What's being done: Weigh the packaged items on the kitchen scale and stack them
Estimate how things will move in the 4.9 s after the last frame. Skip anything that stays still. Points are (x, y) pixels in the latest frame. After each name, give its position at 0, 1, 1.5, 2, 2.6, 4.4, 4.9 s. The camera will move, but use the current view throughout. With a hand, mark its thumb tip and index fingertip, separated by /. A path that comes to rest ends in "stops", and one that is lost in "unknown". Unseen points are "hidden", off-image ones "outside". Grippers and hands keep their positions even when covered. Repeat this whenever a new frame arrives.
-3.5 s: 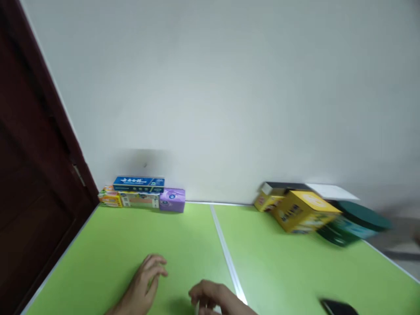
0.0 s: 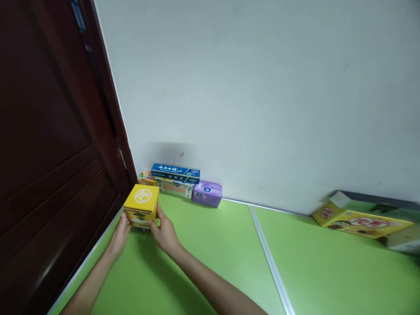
yellow cube-shaped box: (142, 207) (138, 187) stops
dark green round jar: outside outside outside outside outside (232, 260) (170, 197)
left hand: (125, 210)/(135, 207) (137, 200)/(132, 196) outside/(224, 314) outside unknown
right hand: (150, 222)/(156, 203) (158, 213)/(155, 209) outside outside outside (224, 290)/(233, 250) (159, 204)/(174, 187)

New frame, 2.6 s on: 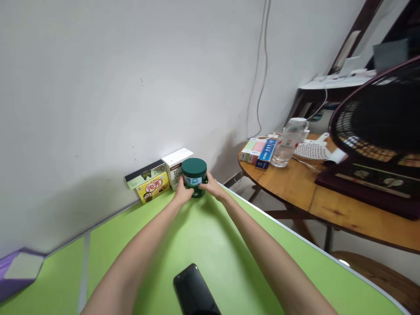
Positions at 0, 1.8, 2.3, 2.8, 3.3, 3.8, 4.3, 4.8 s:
dark green round jar: (194, 177) outside outside outside outside stops
right hand: (198, 184)/(199, 165) outside outside outside outside unknown

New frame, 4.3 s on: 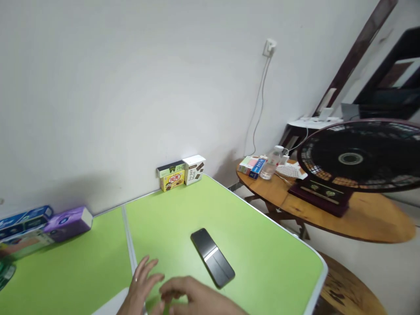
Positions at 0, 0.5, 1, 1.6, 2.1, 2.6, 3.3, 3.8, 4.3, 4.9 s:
black and green slim box: (171, 168) (172, 167) (161, 185) outside outside (78, 277) (4, 218) (2, 215) stops
left hand: (162, 295)/(163, 277) (166, 173)/(158, 168) (153, 190)/(150, 187) outside outside outside/(17, 290) outside outside unknown
right hand: outside/(159, 299) (185, 203)/(182, 203) (190, 209)/(186, 206) outside/(132, 308) outside/(142, 291) (81, 261)/(82, 250) (22, 211)/(15, 206) outside (166, 286)/(156, 276) (195, 212)/(190, 210)

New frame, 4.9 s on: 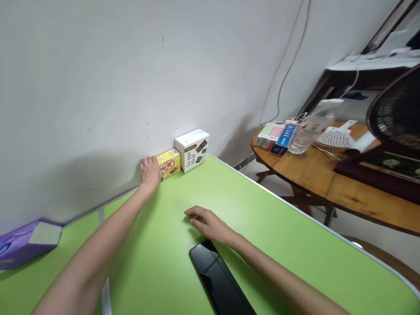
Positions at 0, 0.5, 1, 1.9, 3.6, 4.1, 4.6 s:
yellow snack box with red logo: (167, 164) (155, 176) outside outside outside stops
white Super Meal box: (192, 150) (192, 150) (192, 150) (192, 150) (192, 150) (192, 149) (186, 183)
left hand: (159, 169)/(156, 160) (141, 186)/(141, 175) unknown
right hand: (191, 220)/(184, 215) (195, 252)/(186, 242) unknown

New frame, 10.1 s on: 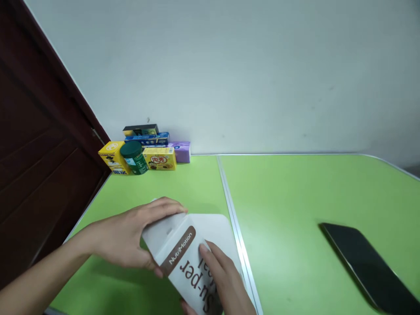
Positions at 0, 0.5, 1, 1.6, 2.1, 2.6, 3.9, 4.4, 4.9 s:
white Super Meal box: (187, 262) outside (211, 256) (215, 251) (336, 207) (346, 147) (397, 137) (384, 136) (376, 134)
left hand: (161, 272)/(183, 211) (245, 254)/(240, 253) (176, 255)/(177, 236) (199, 277)/(183, 234) (302, 223)/(284, 193) (325, 166)/(309, 150) (341, 169)/(353, 147) (340, 171)/(344, 147) (340, 173)/(330, 151)

